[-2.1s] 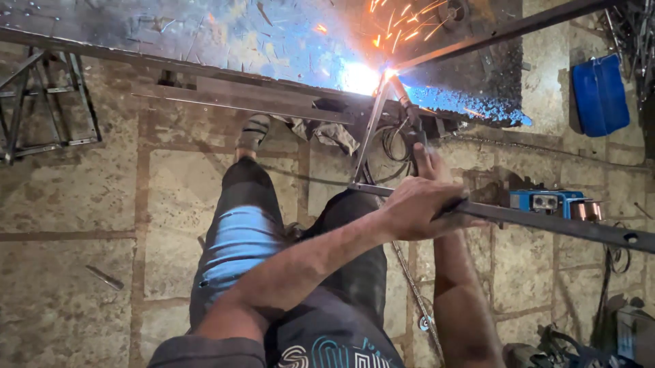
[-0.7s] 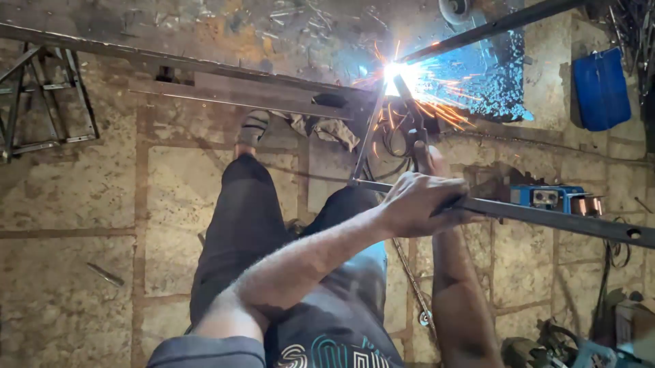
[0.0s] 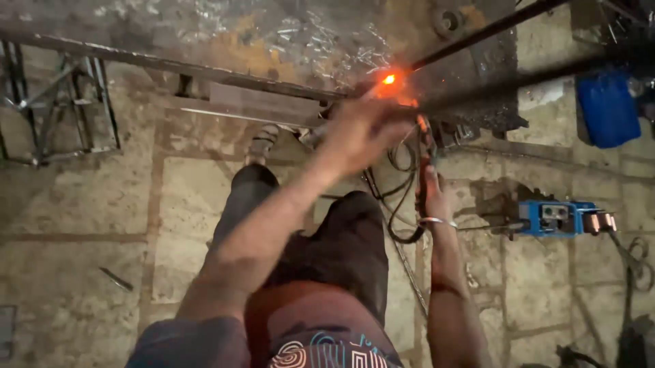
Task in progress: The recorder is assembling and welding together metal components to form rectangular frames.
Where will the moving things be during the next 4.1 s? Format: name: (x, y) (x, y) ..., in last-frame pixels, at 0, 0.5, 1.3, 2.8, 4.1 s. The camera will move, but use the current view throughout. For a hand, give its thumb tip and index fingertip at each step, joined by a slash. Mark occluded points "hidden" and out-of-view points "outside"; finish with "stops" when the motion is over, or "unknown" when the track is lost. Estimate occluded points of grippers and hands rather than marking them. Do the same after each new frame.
rectangular metal tube frame: (481, 72) (455, 23) outside (439, 129) (444, 126)
MIG welding torch: (428, 151) (420, 182) (408, 194) (392, 148) (381, 132)
right hand: (431, 167)/(421, 186) (421, 194)/(413, 203) (408, 204)/(400, 213) (396, 160)/(395, 169) (389, 146)/(392, 164)

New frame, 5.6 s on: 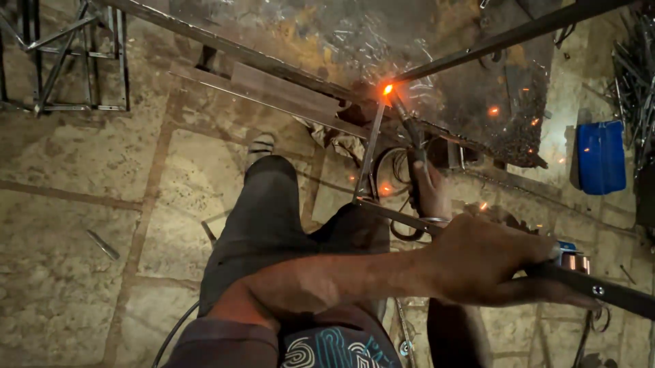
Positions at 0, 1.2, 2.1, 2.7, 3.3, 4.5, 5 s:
rectangular metal tube frame: (496, 153) (517, 59) outside outside (322, 5) outside outside
MIG welding torch: (413, 141) (428, 162) hidden hidden (429, 234) (365, 175) (366, 152)
left hand: (560, 298)/(539, 274) (463, 98)/(469, 95) outside outside outside (328, 46)/(323, 10) (333, 47)/(328, 7)
right hand: (421, 161)/(411, 170) (428, 184)/(423, 195) unknown

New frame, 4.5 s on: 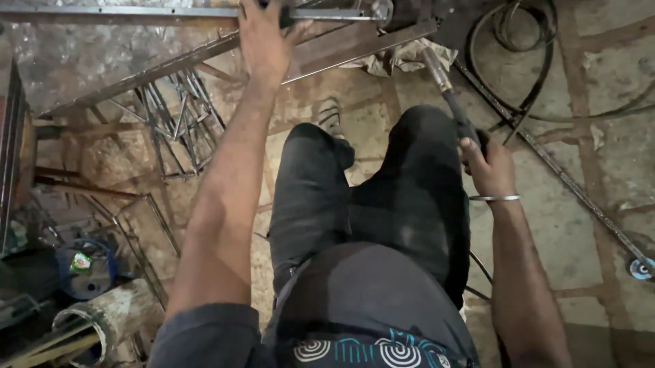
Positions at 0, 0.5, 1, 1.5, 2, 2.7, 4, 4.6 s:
rectangular metal tube frame: (194, 12) (199, 2) outside stops
MIG welding torch: (457, 112) (437, 86) (428, 72) (428, 67) (429, 67) (426, 67) (423, 67) (422, 73)
left hand: (310, 25)/outside (318, 18)/outside (409, 66)/(373, 51) (433, 85)/(431, 89) (434, 85)/(426, 86) (430, 84)/(431, 80) (428, 85)/(430, 83) (427, 89)/(427, 89)
right hand: (465, 139)/(469, 144) (442, 113)/(450, 121) (435, 104)/(443, 100) (438, 100)/(445, 90) (436, 99)/(443, 95) (434, 97)/(438, 100) (432, 96)/(436, 104) (432, 102)/(436, 98)

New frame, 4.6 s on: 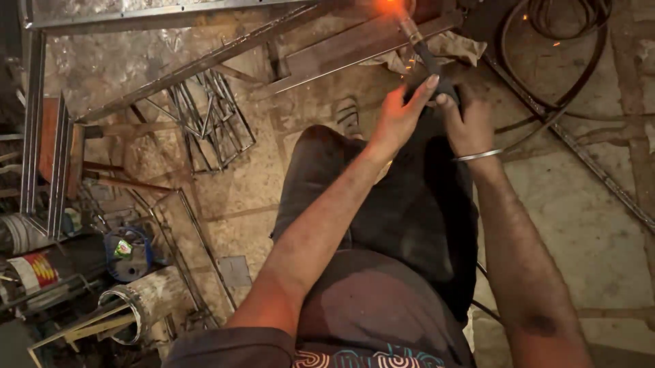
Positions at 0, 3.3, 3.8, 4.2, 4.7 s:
rectangular metal tube frame: (210, 7) outside outside outside outside
MIG welding torch: (428, 63) hidden (515, 46) (487, 17) (482, 2)
left hand: (432, 80)/(435, 80) outside outside outside outside

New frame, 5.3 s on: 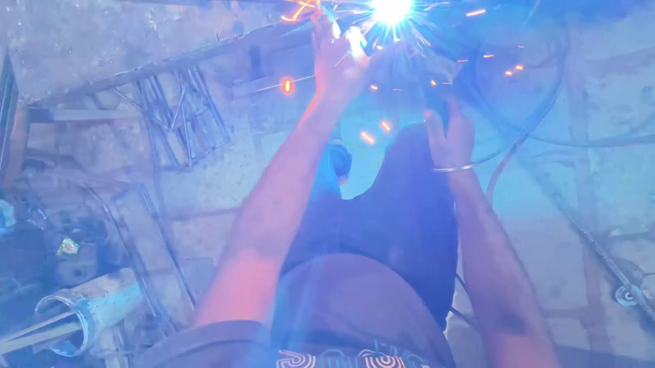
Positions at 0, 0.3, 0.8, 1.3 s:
left hand: (388, 51)/(357, 29) (404, 53)/(361, 41) (404, 51)/(363, 43) (402, 51)/(351, 49)

